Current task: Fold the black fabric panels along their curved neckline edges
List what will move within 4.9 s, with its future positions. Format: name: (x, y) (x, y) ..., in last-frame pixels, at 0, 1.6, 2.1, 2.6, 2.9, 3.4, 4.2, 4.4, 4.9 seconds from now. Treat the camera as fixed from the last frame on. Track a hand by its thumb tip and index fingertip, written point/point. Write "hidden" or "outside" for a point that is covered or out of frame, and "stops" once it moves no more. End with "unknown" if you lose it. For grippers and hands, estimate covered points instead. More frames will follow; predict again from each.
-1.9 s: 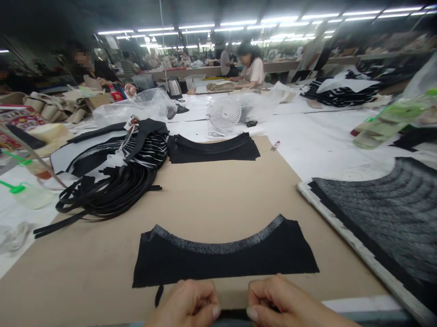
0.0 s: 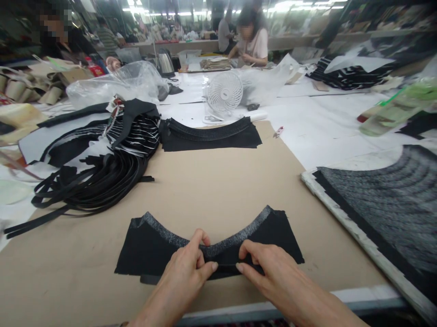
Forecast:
narrow black fabric strip: (227, 267) hidden (306, 325) (249, 324) (231, 293) (225, 270) (221, 270) stops
left hand: (211, 264)/(209, 251) (180, 267)/(183, 254) unknown

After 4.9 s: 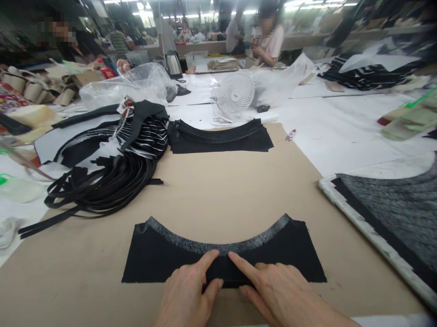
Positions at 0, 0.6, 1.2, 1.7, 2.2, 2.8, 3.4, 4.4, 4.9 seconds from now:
narrow black fabric strip: (231, 284) (231, 288) (231, 290) (232, 291) (225, 265) (223, 253) (223, 253) (226, 250) (238, 254)
left hand: (212, 280)/(217, 254) (212, 283)/(214, 252) (210, 287)/(213, 268) (211, 286)/(207, 275) (210, 261)/(209, 268) (209, 248)/(209, 254) (208, 247)/(209, 252) (212, 251)/(221, 250) (223, 274)/(238, 256)
right hand: (252, 287)/(233, 256) (252, 287)/(233, 254) (256, 292)/(236, 253) (252, 287)/(253, 294) (243, 263)/(247, 274) (241, 250)/(244, 262) (240, 248)/(243, 260) (239, 248)/(241, 251) (265, 249)/(268, 254)

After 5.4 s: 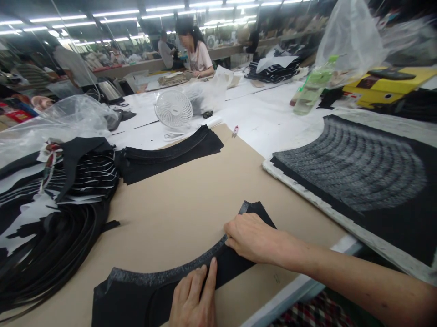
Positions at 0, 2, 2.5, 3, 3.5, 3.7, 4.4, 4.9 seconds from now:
black fabric panel with curved neckline: (201, 275) (233, 252) (234, 250) (221, 261) (207, 281) (206, 287) (192, 287) (199, 279)
narrow black fabric strip: (207, 263) (229, 246) (230, 245) (220, 252) (206, 267) (205, 270) (185, 277) (188, 273)
right hand: (231, 236)/(235, 240) (249, 215)/(251, 214) (253, 210)/(253, 213) (250, 209)/(252, 211) (238, 240)/(233, 239) (229, 255)/(215, 253) (209, 279)/(188, 287) (209, 277)/(187, 280)

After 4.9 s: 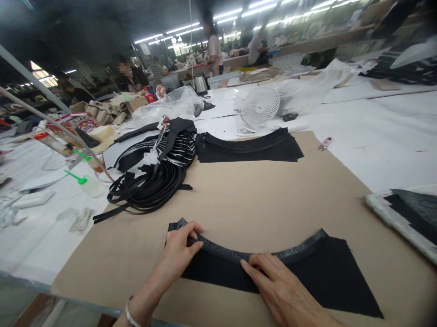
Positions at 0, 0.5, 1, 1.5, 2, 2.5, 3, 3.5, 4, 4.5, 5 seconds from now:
narrow black fabric strip: (242, 261) (241, 260) (241, 260) (243, 259) (243, 260) (242, 261) (250, 263) stops
left hand: (200, 242)/(202, 235) (199, 241)/(201, 233) (199, 241)/(200, 239) (198, 242)/(195, 248) (199, 239)/(196, 244) (199, 239)/(197, 243) (189, 235)/(187, 233) (185, 230)/(186, 229) (186, 229)/(186, 226) (184, 228)/(182, 224) (184, 239)/(191, 232)
right hand: (263, 279)/(240, 266) (265, 278)/(241, 264) (265, 278)/(240, 264) (265, 280)/(241, 265) (266, 278)/(239, 264) (257, 280)/(233, 264) (223, 271)/(205, 250) (223, 271)/(205, 248) (221, 270)/(206, 249) (218, 267)/(205, 248) (217, 268)/(205, 251)

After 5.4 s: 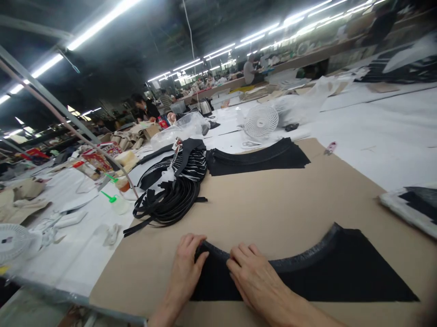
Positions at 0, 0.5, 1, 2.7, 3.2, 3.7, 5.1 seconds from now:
black fabric panel with curved neckline: (280, 282) (273, 284) (270, 283) (268, 281) (267, 281) (267, 280) (277, 284)
left hand: (202, 250)/(208, 241) (202, 249)/(207, 249) (203, 246)/(210, 251) (188, 262)/(203, 252) (185, 264)/(202, 251) (184, 265)/(201, 252) (183, 265)/(198, 257)
right hand: (234, 272)/(231, 273) (215, 254)/(212, 249) (216, 253)/(211, 253) (213, 259)/(201, 253) (215, 257)/(202, 253) (213, 257)/(199, 247) (217, 258)/(213, 247)

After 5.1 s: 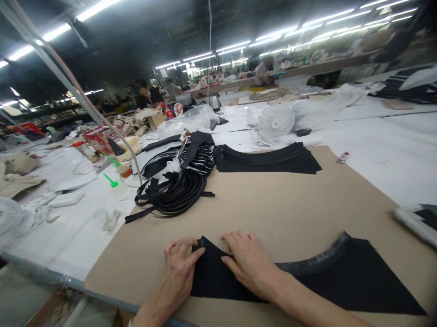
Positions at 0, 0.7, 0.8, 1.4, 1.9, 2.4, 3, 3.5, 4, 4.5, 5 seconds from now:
left hand: (190, 257)/(204, 250) (220, 256)/(233, 258) (223, 257)/(236, 259) (222, 257)/(234, 262) (225, 257)/(236, 264) (223, 267)/(240, 261) (226, 273)/(243, 262) (226, 278)/(249, 267) (226, 279)/(252, 269) (235, 285)/(255, 266) (218, 267)/(228, 253)
right hand: (227, 254)/(222, 243) (243, 264)/(239, 261) (244, 263)/(239, 262) (247, 266)/(240, 264) (247, 268)/(242, 267) (253, 270)/(248, 272) (264, 273)/(261, 280) (274, 279)/(263, 280) (279, 282)/(271, 283) (278, 287)/(267, 281) (277, 286)/(270, 285)

